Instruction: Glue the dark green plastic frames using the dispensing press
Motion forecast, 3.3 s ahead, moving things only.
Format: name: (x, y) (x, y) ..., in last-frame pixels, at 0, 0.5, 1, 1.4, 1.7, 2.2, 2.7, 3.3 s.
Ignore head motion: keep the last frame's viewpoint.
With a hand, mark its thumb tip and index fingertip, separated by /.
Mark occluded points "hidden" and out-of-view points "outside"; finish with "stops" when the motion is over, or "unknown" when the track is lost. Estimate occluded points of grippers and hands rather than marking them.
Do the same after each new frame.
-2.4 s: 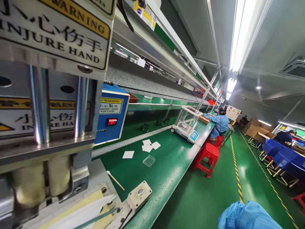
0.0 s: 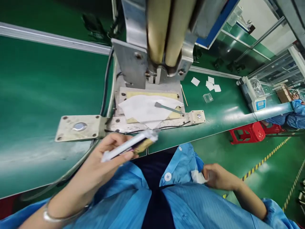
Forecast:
Scotch-Weld dual adhesive cartridge: (130, 148) (130, 153) (131, 159) (138, 174) (143, 184) (152, 185) (155, 178) (167, 178)
small gray cartridge cap: (156, 133) (154, 136) (153, 140) (158, 155) (163, 168) (174, 172) (173, 166) (188, 167)

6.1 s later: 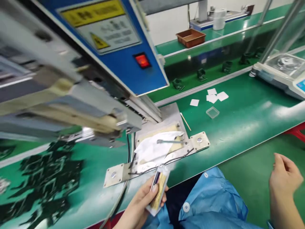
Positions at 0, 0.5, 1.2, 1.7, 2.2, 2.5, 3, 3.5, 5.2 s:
Scotch-Weld dual adhesive cartridge: (158, 189) (135, 205) outside outside outside outside outside outside outside
gray mixing nozzle: (169, 141) (164, 141) (147, 202) (138, 223) (141, 225) outside outside outside (169, 204)
left hand: (160, 184)/(165, 185) (132, 203)/(146, 190) outside/(134, 216) outside outside outside outside outside outside

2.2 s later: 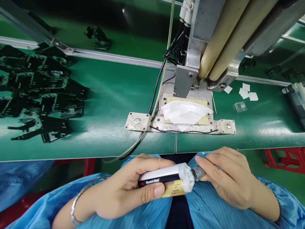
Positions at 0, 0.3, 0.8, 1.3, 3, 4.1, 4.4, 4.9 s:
Scotch-Weld dual adhesive cartridge: (165, 182) (166, 181) (165, 184) (164, 188) (166, 182) (173, 173) (141, 147) (145, 166)
smudged white wipe: (186, 114) (186, 114) (186, 114) (186, 114) (186, 114) (186, 114) (186, 114) (205, 114)
gray mixing nozzle: (201, 171) (201, 176) (203, 173) (200, 177) (224, 164) (192, 165) (181, 116) (195, 150)
left hand: (167, 189)/(181, 181) (163, 190)/(177, 177) (162, 188)/(178, 184) (163, 189)/(178, 184) (173, 190)/(173, 193) (160, 177)/(177, 167) (148, 155)/(148, 138) (144, 167)/(153, 154)
right hand: (204, 172)/(196, 161) (210, 179)/(198, 166) (227, 184)/(201, 171) (209, 197)/(199, 187) (204, 192)/(191, 177) (201, 167)/(191, 161) (205, 146)/(196, 142) (224, 111)/(226, 111)

